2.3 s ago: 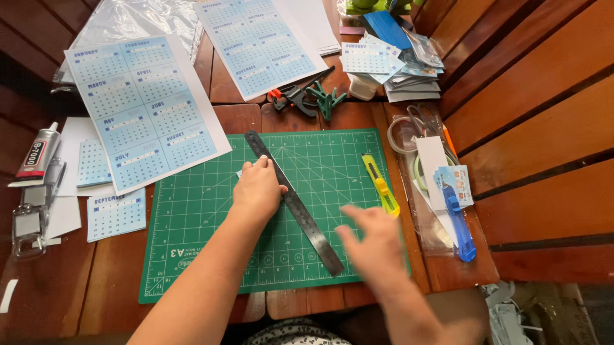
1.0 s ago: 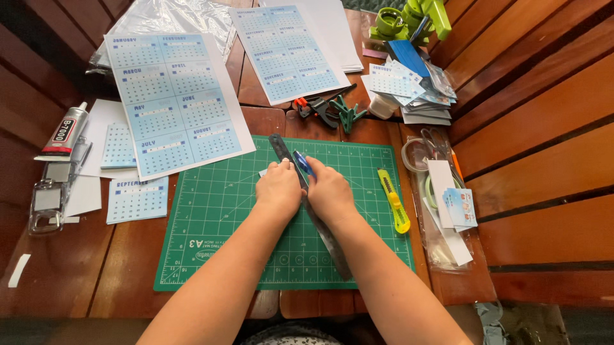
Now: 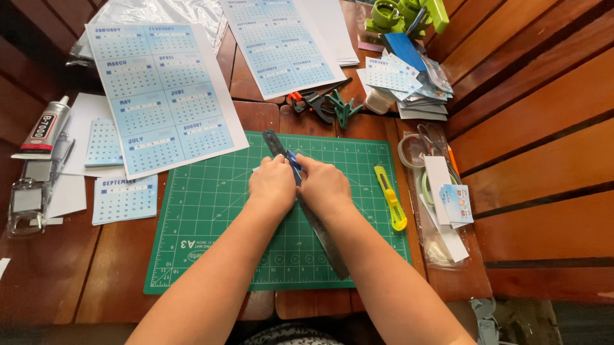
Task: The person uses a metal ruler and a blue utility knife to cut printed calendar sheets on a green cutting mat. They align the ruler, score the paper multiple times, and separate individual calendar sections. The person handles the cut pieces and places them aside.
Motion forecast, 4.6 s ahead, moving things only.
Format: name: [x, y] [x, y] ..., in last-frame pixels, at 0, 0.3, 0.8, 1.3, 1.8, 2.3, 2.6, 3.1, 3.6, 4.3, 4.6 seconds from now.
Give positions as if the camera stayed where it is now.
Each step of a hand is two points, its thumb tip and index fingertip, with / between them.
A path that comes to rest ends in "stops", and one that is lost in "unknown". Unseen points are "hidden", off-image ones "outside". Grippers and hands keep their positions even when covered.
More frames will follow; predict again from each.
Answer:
blue utility knife: [296, 168] [297, 169] [297, 171] [300, 175] [306, 187] [315, 200] [319, 207] [309, 166] [297, 164] [297, 169] [301, 176]
left hand: [289, 166]/[287, 170] [291, 170]/[287, 171] [291, 161]/[290, 170] [293, 188]/[285, 168] [297, 194]/[283, 169] stops
right hand: [302, 173]/[293, 157] [304, 175]/[295, 160] [305, 178]/[297, 164] [310, 184]/[299, 169] [319, 198]/[309, 183] [331, 216]/[318, 199] [336, 224]/[323, 207] [316, 179]/[309, 161] [306, 176]/[298, 158] [304, 176]/[293, 161] [313, 186]/[303, 171]

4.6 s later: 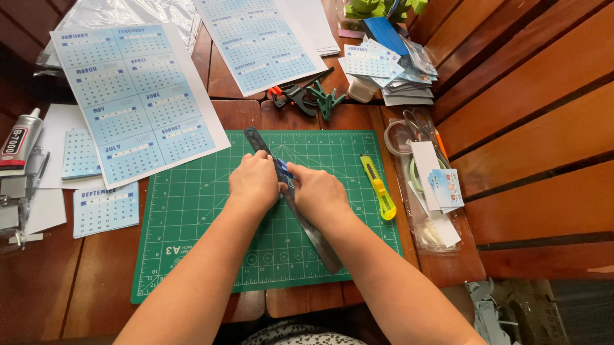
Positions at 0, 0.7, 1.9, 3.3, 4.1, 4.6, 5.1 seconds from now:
blue utility knife: [285, 172] [303, 198] [292, 143] [278, 162] [283, 169] [298, 189] [306, 202]
right hand: [297, 181]/[286, 167] [319, 212]/[306, 195] [284, 169]/[286, 168] [288, 172]/[279, 154] [294, 178]/[283, 165] [310, 200]/[296, 184] [324, 219]/[309, 202]

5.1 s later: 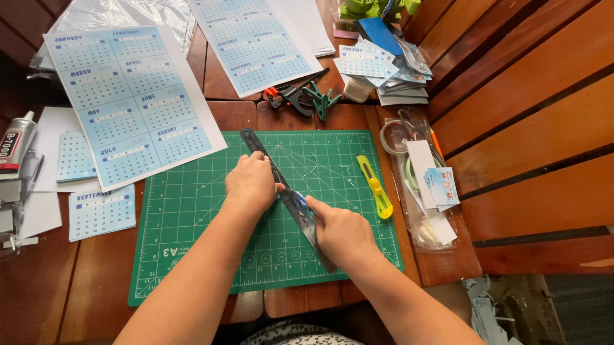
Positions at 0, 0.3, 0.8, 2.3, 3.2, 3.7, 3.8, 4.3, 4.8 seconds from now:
blue utility knife: [303, 201] [315, 168] [285, 143] [275, 160] [283, 174] [297, 194] [299, 196] [315, 197] [286, 147]
left hand: [281, 192]/[265, 162] [281, 191]/[264, 163] [273, 183]/[265, 165] [275, 190]/[264, 164] [278, 190]/[264, 161] [280, 190]/[264, 161] [281, 190]/[264, 161] [281, 191]/[264, 162] [273, 178]/[265, 164]
right hand: [321, 218]/[307, 201] [324, 192]/[308, 172] [277, 168]/[279, 167] [282, 168]/[272, 153] [295, 184]/[283, 171] [310, 205]/[298, 191] [312, 209]/[300, 194] [325, 206]/[314, 190] [275, 175]/[272, 162]

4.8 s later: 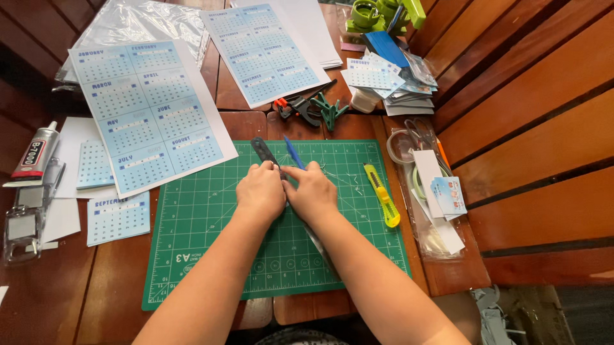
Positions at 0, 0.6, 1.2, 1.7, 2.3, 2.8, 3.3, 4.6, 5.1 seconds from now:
blue utility knife: [296, 156] [334, 146] [287, 170] [287, 170] [285, 170] [285, 171] [287, 175] [326, 210] [302, 172]
left hand: [282, 186]/[274, 173] [289, 199]/[273, 171] stops
right hand: [285, 183]/[282, 171] [329, 167]/[324, 160] [294, 182]/[287, 165] [294, 182]/[288, 165] [295, 179]/[287, 164] [292, 180]/[283, 164] [297, 184]/[288, 174] [334, 220]/[323, 206] [295, 199]/[295, 198]

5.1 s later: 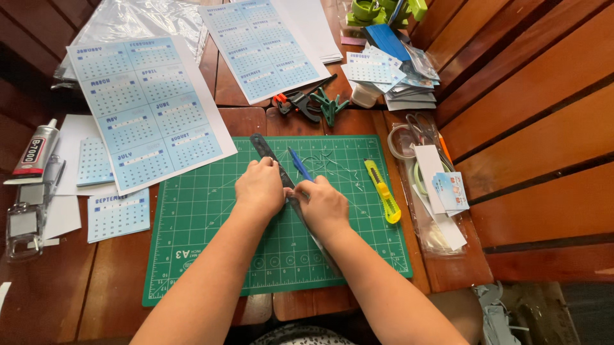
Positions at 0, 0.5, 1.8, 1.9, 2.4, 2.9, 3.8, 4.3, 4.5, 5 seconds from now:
blue utility knife: [302, 168] [332, 145] [299, 136] [305, 134] [284, 166] stops
right hand: [295, 194]/[295, 194] [324, 172]/[319, 161] [291, 160]/[295, 162] [303, 155]/[298, 149] [294, 179]/[286, 163] [296, 179]/[287, 163] [293, 172]/[286, 159] stops

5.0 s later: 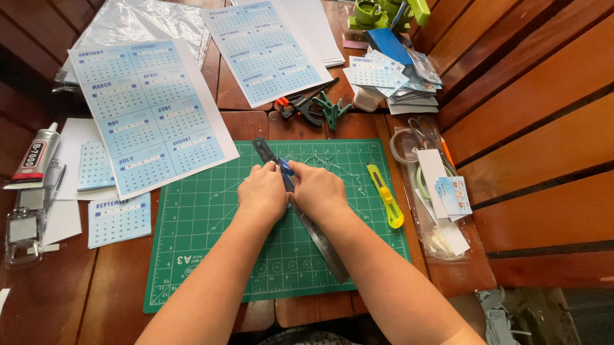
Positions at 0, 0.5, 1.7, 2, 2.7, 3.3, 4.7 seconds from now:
blue utility knife: [288, 170] [292, 177] [312, 208] [325, 211] [315, 175] [325, 174] [308, 183]
right hand: [295, 179]/[286, 164] [302, 185]/[292, 174] [326, 221]/[314, 207] [336, 218]/[325, 204] [304, 204]/[298, 197] [311, 205]/[316, 201] [313, 195]/[305, 178]

